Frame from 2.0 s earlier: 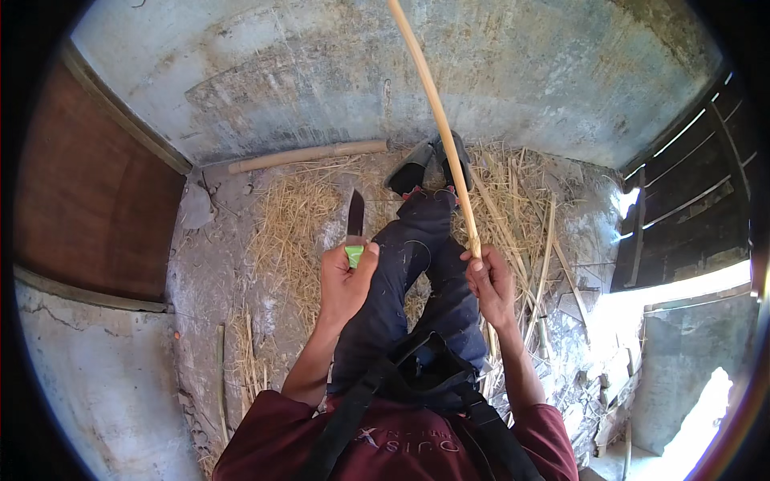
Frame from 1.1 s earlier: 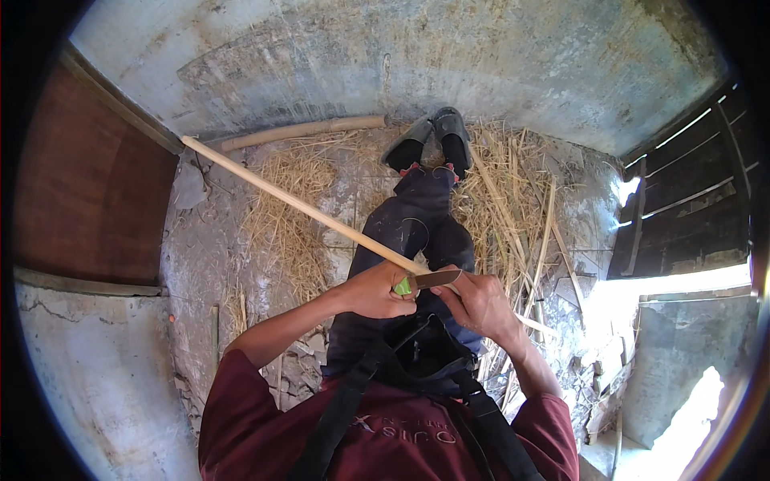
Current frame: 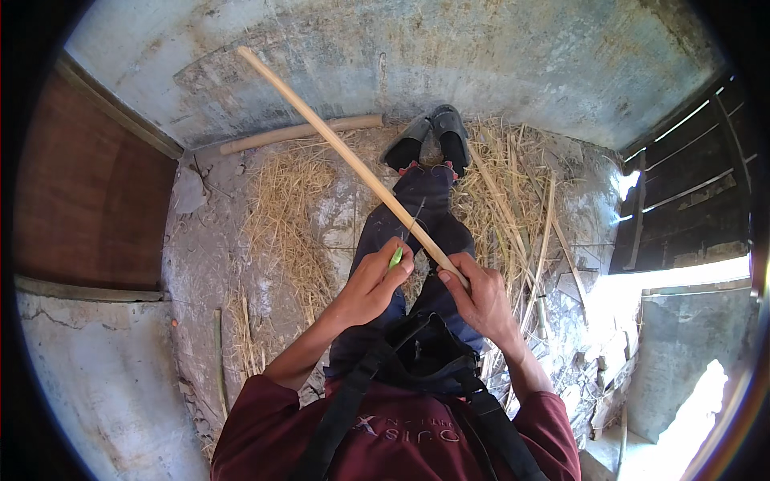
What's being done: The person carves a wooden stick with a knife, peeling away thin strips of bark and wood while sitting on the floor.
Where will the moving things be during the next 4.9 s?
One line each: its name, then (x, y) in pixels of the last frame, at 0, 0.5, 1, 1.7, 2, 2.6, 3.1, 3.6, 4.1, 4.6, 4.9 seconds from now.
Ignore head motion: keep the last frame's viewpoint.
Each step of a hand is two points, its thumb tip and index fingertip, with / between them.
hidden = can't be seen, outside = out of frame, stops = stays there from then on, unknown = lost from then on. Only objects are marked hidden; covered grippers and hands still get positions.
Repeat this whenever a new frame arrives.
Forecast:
knife with green handle: (407, 236) (402, 229) (393, 254) (414, 268) (420, 252) (422, 265) (423, 273) (423, 273) (423, 266) (430, 261) (431, 261)
long pale wooden stick: (367, 177) (367, 173) (358, 179) (345, 184) (387, 166) (363, 171) (358, 174) (358, 174) (364, 169) (375, 162) (378, 160)
left hand: (411, 261)/(403, 266) (393, 254)/(391, 277) (407, 264)/(379, 281) (396, 260)/(391, 261) (409, 266)/(394, 263) (412, 276)/(392, 271) (413, 284)/(390, 278) (413, 285)/(387, 281) (415, 279)/(392, 282) (424, 274)/(397, 276) (426, 274)/(398, 275)
right hand: (445, 275)/(450, 264) (444, 276)/(448, 263) (439, 277)/(442, 268) (425, 292)/(425, 279) (435, 283)/(430, 277) (433, 292)/(426, 281) (434, 291)/(424, 285) (437, 293)/(425, 289) (439, 289)/(427, 279) (445, 287)/(434, 284) (447, 283)/(436, 284)

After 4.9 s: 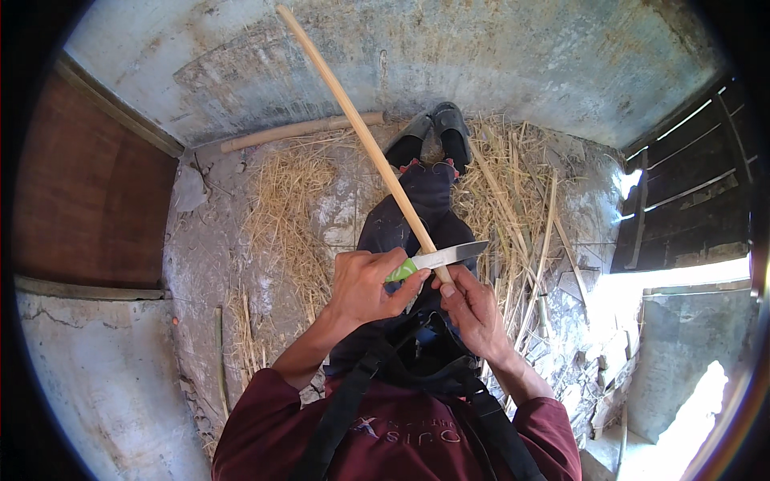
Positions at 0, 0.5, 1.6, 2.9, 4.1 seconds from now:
right hand: (447, 283)/(436, 283) (449, 286)/(439, 284) (453, 290)/(444, 285) (448, 297)/(440, 293) (452, 297)/(446, 297)

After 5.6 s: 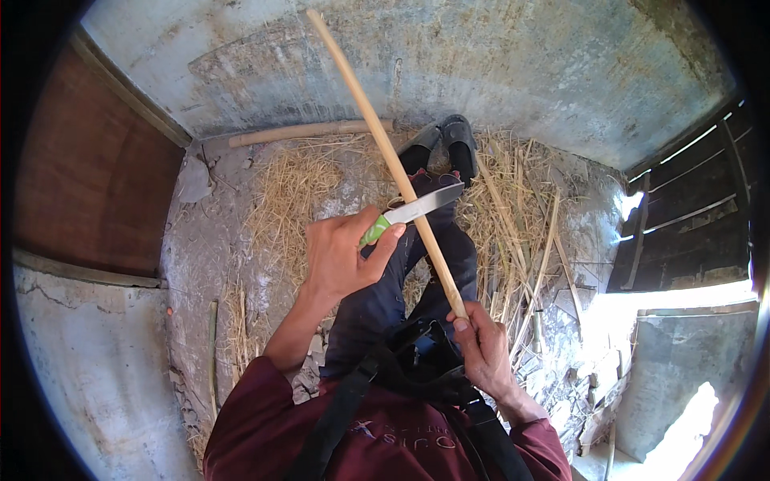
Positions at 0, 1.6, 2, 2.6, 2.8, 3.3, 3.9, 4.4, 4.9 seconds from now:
knife with green handle: (405, 213) (407, 233) (425, 260) (422, 251) (436, 278) (433, 263) (428, 260) (411, 235) (428, 251)
left hand: (399, 230)/(376, 233) (396, 248)/(374, 253) (414, 273)/(387, 272) (417, 271)/(389, 272) (427, 290)/(399, 289) (420, 271)/(391, 273) (420, 275)/(394, 273) (406, 253)/(379, 255) (420, 268)/(393, 265)
right hand: (459, 321)/(453, 317) (453, 312)/(448, 308) (457, 308)/(451, 305) (454, 311)/(440, 312) (452, 311)/(439, 312) (456, 309)/(441, 312) (462, 299)/(442, 314) (465, 306)/(444, 319) (468, 296)/(438, 312)

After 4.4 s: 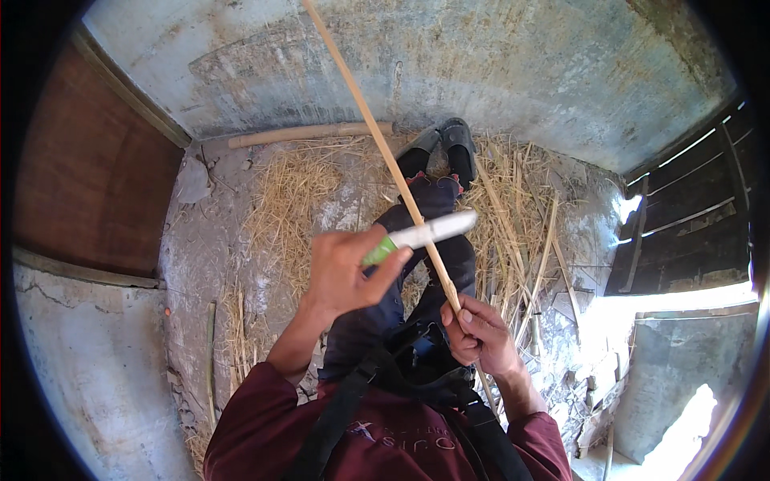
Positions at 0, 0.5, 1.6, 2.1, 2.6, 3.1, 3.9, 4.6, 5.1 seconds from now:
knife with green handle: (413, 237) (429, 253) (425, 256) (426, 252) (426, 252) (427, 251) (396, 210) (414, 227) (395, 204)
long pale wooden stick: (393, 167) (400, 166) (397, 161) (401, 160) (403, 160) (407, 160) (387, 164) (394, 158) (391, 164)
left hand: (407, 255)/(380, 257) (421, 270)/(394, 267) (419, 273)/(389, 273) (419, 267)/(388, 267) (418, 266)/(388, 265) (417, 264)/(390, 264) (389, 230)/(364, 235) (403, 239)/(379, 240) (383, 212)/(360, 223)
right hand: (465, 308)/(444, 321) (468, 298)/(438, 314) (462, 299)/(452, 287) (463, 302)/(457, 289) (464, 305)/(457, 292) (467, 308)/(460, 294) (462, 324)/(455, 312) (464, 318)/(458, 304) (466, 318)/(459, 307)

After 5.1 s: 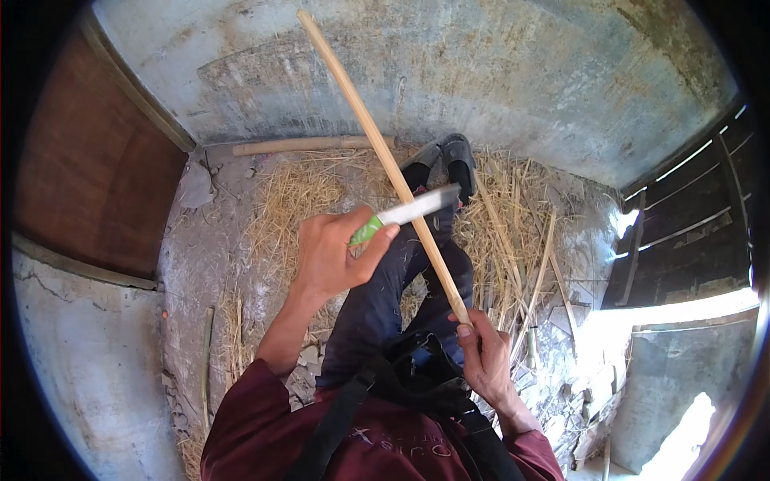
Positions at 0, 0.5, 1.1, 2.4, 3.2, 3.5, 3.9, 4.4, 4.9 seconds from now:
knife with green handle: (399, 214) (325, 215) (308, 274) (317, 285) (318, 269) (319, 253) (348, 220) (378, 216) (397, 192)
long pale wooden stick: (396, 177) (437, 209) (425, 268) (460, 212) (453, 242) (509, 240) (505, 186) (369, 154) (363, 159)
left hand: (388, 222)/(365, 231) (326, 220)/(324, 238) (313, 276)/(316, 284) (319, 287)/(323, 291) (323, 273)/(326, 279) (324, 261)/(325, 266) (356, 234)/(355, 239) (383, 229)/(400, 238) (409, 215)/(419, 217)
right hand: (464, 326)/(458, 315) (484, 302)/(482, 294) (469, 299)/(467, 293) (500, 283)/(500, 279) (504, 298)/(504, 292) (529, 299)/(530, 297) (516, 279)/(510, 274) (464, 256)/(456, 253) (452, 264)/(449, 256)

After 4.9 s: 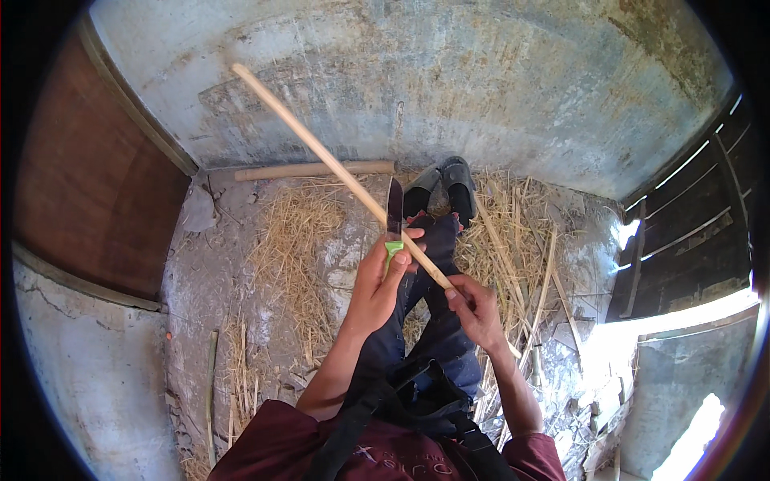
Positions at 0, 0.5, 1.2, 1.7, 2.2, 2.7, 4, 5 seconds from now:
knife with green handle: (395, 226) (377, 248) (354, 239) (352, 231) (361, 232) (322, 204) (346, 207) (347, 220)
long pale wooden stick: (361, 192) (355, 207) (350, 218) (353, 219) (357, 222) (360, 224) (373, 216) (358, 207)
left hand: (406, 249)/(417, 250) (376, 266)/(361, 262) (355, 256)/(344, 260) (352, 246)/(341, 256) (356, 243)/(342, 255) (333, 223)/(328, 241) (340, 218)/(328, 227) (383, 242)/(369, 257)
right hand: (451, 293)/(448, 285) (465, 316)/(464, 306) (463, 330)/(461, 314) (463, 334)/(461, 318) (463, 337)/(464, 322) (464, 339)/(463, 324) (468, 340)/(467, 326) (449, 321)/(447, 309)

